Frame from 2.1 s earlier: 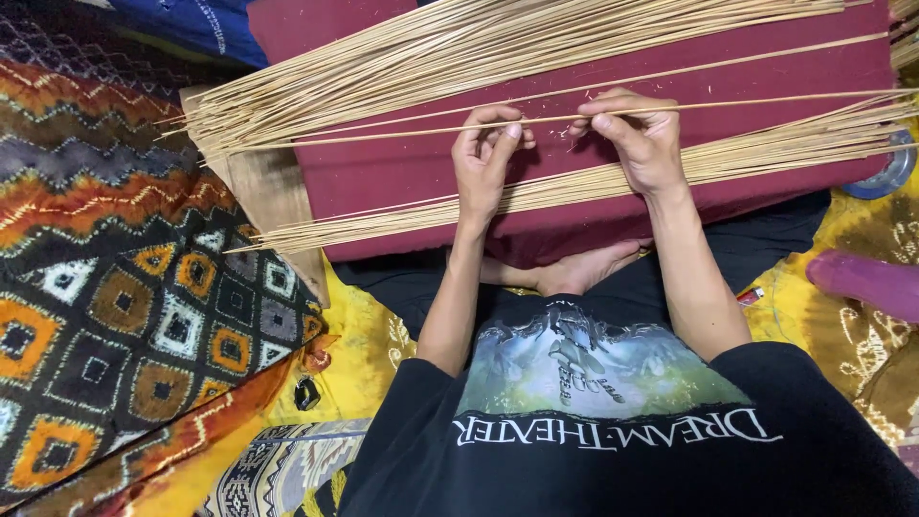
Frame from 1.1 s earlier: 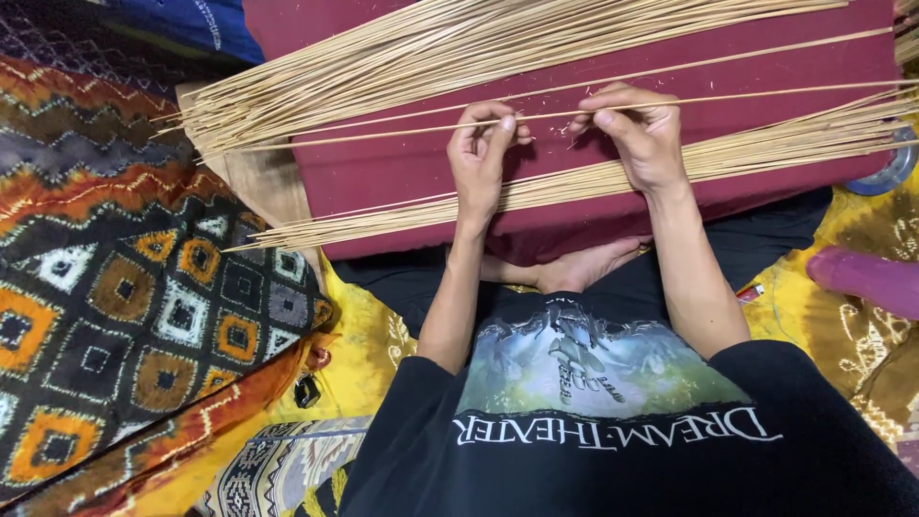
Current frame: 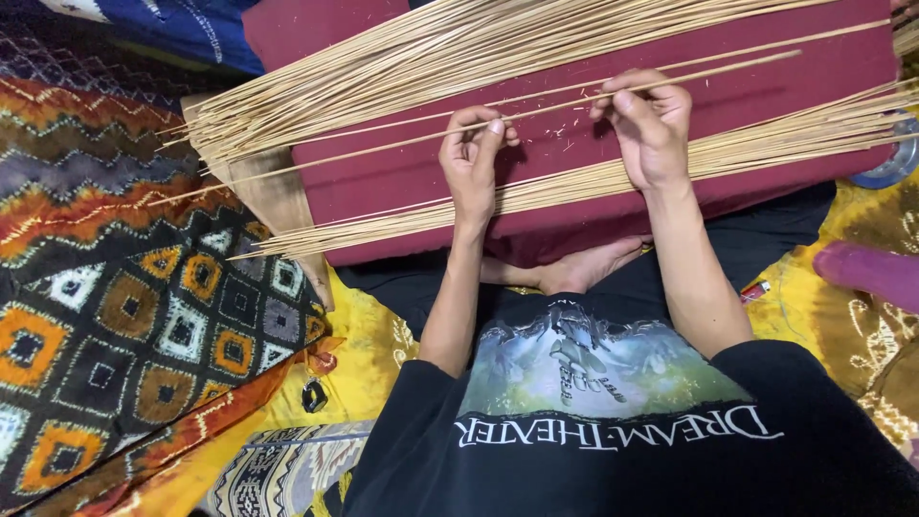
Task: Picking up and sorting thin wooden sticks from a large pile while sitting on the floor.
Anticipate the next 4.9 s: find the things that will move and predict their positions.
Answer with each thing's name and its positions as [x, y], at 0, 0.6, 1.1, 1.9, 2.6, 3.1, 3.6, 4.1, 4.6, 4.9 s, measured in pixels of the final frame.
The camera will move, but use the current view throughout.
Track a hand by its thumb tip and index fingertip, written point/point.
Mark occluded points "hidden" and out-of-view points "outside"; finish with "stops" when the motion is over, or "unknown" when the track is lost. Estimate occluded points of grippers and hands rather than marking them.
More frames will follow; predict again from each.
thin wooden stick: [478, 125] [436, 137] [406, 150] [400, 148] [402, 150] [401, 149] [410, 140] [369, 157] [396, 156] [402, 143]
left hand: [498, 127]/[494, 115] [491, 126]/[487, 115] [509, 132]/[506, 118] [498, 128]/[496, 116] [501, 130]/[500, 117] [501, 131]/[500, 117] [479, 123]/[479, 115] [487, 129]/[486, 121] [503, 130]/[500, 120] [513, 120]/[512, 108]
right hand: [622, 97]/[621, 83] [656, 83]/[651, 88] [627, 97]/[626, 90] [671, 74]/[653, 81] [672, 79]/[637, 98] [621, 94]/[604, 96] [659, 68]/[640, 69] [638, 82]/[620, 82] [604, 102]/[598, 93] [578, 100]/[571, 96]

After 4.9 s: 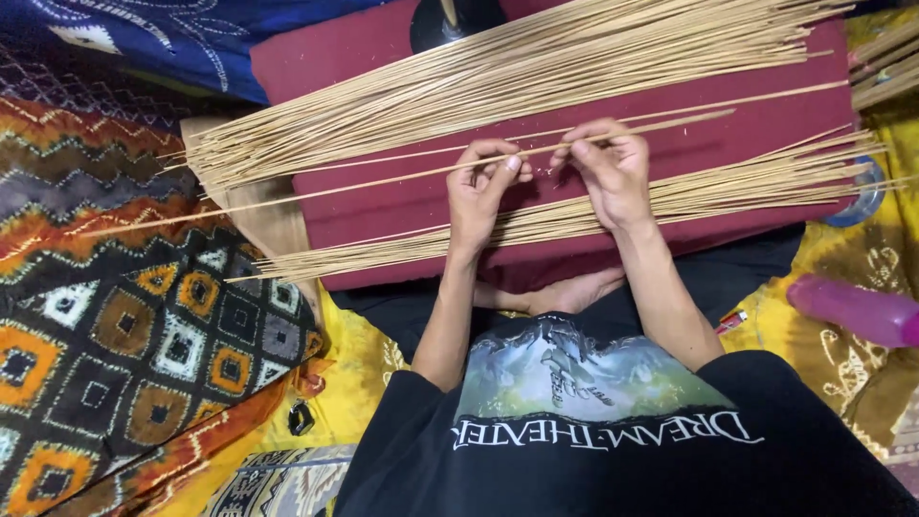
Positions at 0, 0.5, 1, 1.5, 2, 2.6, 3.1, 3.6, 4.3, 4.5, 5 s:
thin wooden stick: [409, 177] [571, 155] [627, 183] [618, 179] hidden hidden hidden hidden hidden hidden hidden
thin wooden stick: [553, 132] [553, 132] [553, 132] [553, 132] [553, 132] [553, 132] [553, 132] [553, 132] [567, 134] [491, 160] [449, 167]
smaller bundle of thin wooden sticks: [560, 220] [560, 220] [560, 220] [560, 220] [582, 223] [577, 248] [590, 236] [588, 205] stops
left hand: [515, 158]/[514, 147] [378, 183]/[371, 175] [275, 256]/[282, 254] [530, 223]/[514, 190] [529, 265]/[518, 215] [497, 263]/[501, 242] [506, 255]/[503, 236] [496, 235]/[490, 210] [547, 192]/[543, 158] [543, 147]/[550, 142] [503, 157]/[504, 149]
right hand: [577, 140]/[571, 136] [826, 116]/[840, 103] [893, 199]/[881, 178] [880, 170]/[852, 174] [641, 253]/[655, 187] [683, 234]/[676, 221] [700, 221]/[713, 214] [669, 200]/[682, 166] [667, 113]/[663, 114] [622, 138]/[618, 138] [672, 133]/[684, 120]

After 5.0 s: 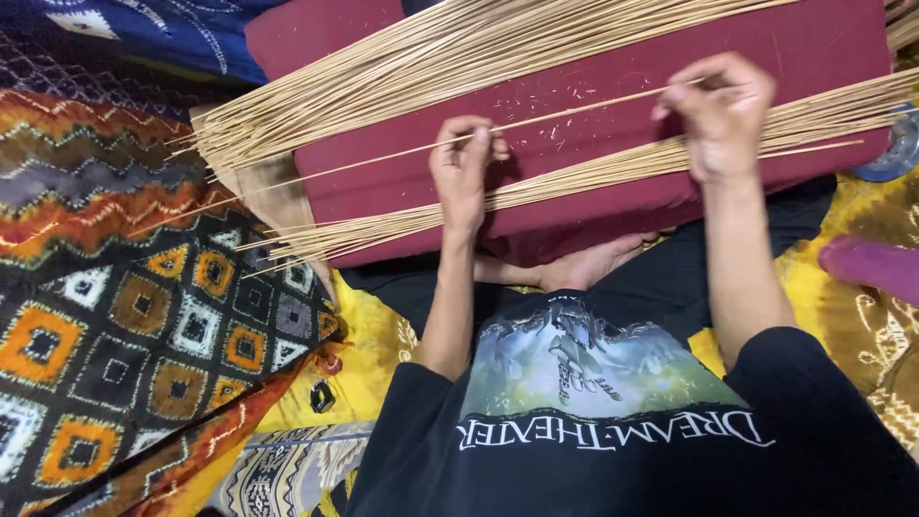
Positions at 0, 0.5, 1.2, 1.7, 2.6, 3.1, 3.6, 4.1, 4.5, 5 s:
thin wooden stick: [428, 146] [420, 149] [419, 149] [421, 151] [413, 152] [405, 145] [432, 142] stops
left hand: [487, 132]/[488, 123] [495, 130]/[498, 120] [501, 133]/[499, 122] [503, 134]/[501, 120] [508, 131]/[507, 116] [502, 126]/[501, 112] [522, 123]/[519, 110] [526, 129]/[524, 114] [525, 131]/[523, 115] [536, 137]/[530, 116]
right hand: [669, 92]/[683, 76] [744, 60]/outside [651, 91]/[653, 76] [635, 87]/[639, 72] [603, 85]/[615, 97] [640, 85]/[645, 73] [620, 104]/[668, 37] [633, 99]/[631, 99] [631, 111]/[616, 133] [631, 106]/[626, 97]

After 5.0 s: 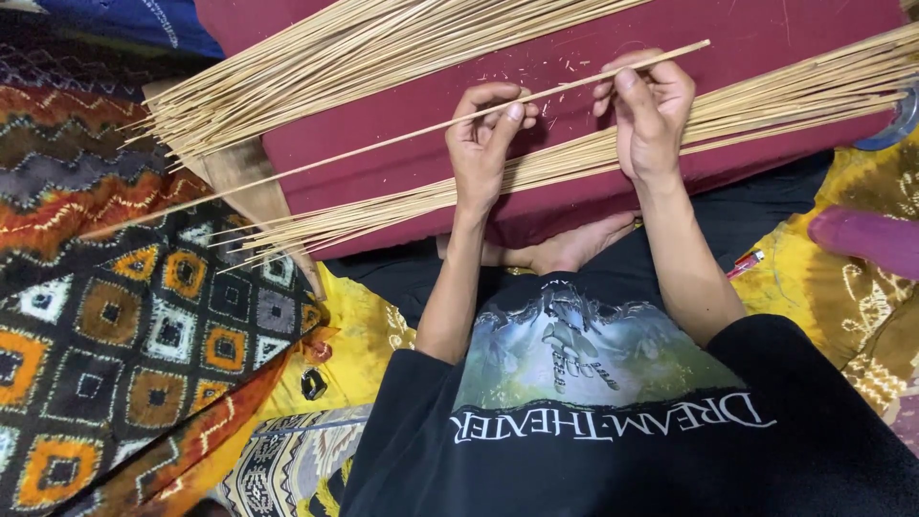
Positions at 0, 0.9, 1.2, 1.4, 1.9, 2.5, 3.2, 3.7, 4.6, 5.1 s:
thin wooden stick: [406, 135] [442, 117] [462, 112] [468, 110] [492, 103] [527, 92] [555, 83] [578, 80] [594, 75] [594, 74]
left hand: [520, 111]/[514, 88] [508, 103]/[507, 84] [509, 105]/[507, 86] [514, 105]/[512, 87] [513, 106]/[511, 87] [516, 109]/[512, 88] [515, 108]/[512, 88] [514, 106]/[512, 88] [495, 99]/[509, 90] [513, 104]/[509, 87]
right hand: [621, 76]/[616, 65] [664, 48]/[656, 40] [648, 57]/[649, 44] [633, 65]/[630, 51] [655, 52]/[651, 42] [637, 62]/[634, 49] [643, 56]/[641, 44] [619, 73]/[621, 57] [619, 72]/[612, 61] [619, 69]/[613, 61]

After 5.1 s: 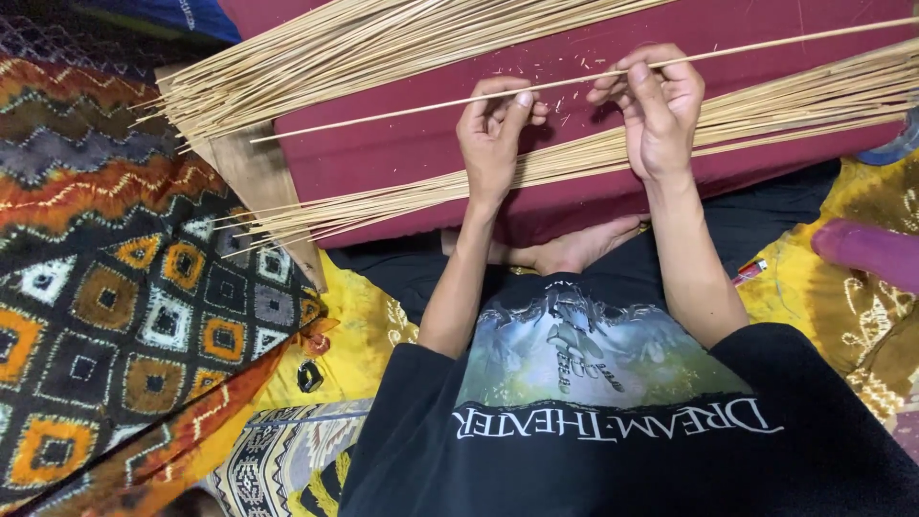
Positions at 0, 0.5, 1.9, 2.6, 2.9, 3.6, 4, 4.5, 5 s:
thin wooden stick: [610, 73] [614, 75] [614, 75] [624, 66] [623, 65] [624, 68] [623, 66] [629, 65] [636, 76]
left hand: [528, 99]/[525, 82] [519, 98]/[527, 84] [484, 97]/[518, 92] [514, 106]/[515, 93] [490, 116]/[487, 112] [468, 121]/[466, 111] [350, 128]/[332, 121] [552, 106]/[543, 79] [520, 95]/[545, 90]
right hand: [636, 69]/[629, 62] [639, 71]/[632, 63] [645, 68]/[638, 61] [634, 71]/[631, 56] [637, 71]/[633, 57] [631, 71]/[629, 58] [634, 68]/[632, 55] [617, 73]/[615, 60] [611, 87]/[609, 77]

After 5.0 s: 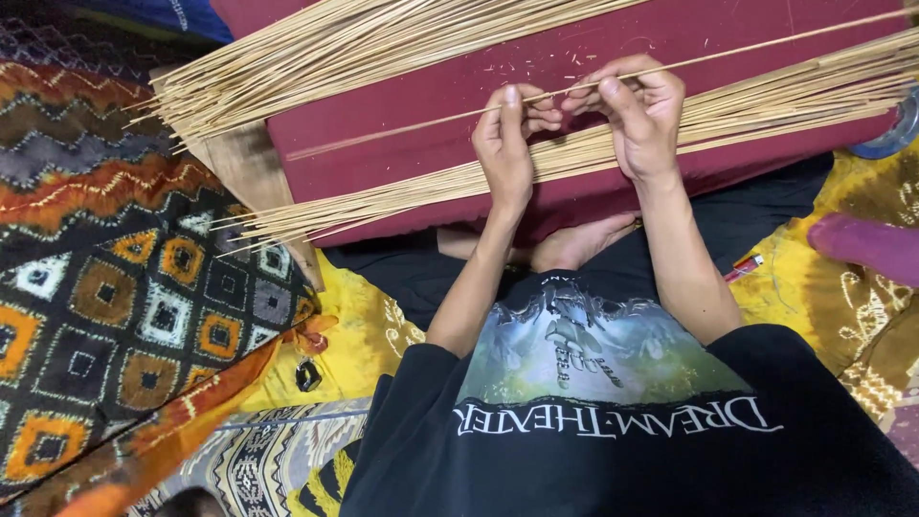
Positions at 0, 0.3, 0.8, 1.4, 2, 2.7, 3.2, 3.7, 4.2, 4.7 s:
thin wooden stick: [629, 75] [629, 76] [625, 80] [624, 82] [626, 79] [642, 71] [649, 59] [704, 41] [678, 53] [679, 59]
left hand: [514, 94]/[539, 90] [551, 106]/[545, 90] [518, 99]/[542, 93] [508, 96]/[544, 99] [551, 106]/[548, 92] [548, 107]/[545, 94] [396, 119]/[394, 107] [500, 122]/[499, 109] [374, 124]/[374, 115] [521, 113]/[518, 100]
right hand: [604, 86]/[602, 75] [605, 85]/[603, 74] [597, 91]/[595, 81] [594, 95]/[591, 84] [600, 88]/[599, 77] [605, 86]/[605, 74] [633, 65]/[633, 56] [597, 82]/[596, 71] [621, 68]/[619, 57] [595, 89]/[594, 78]

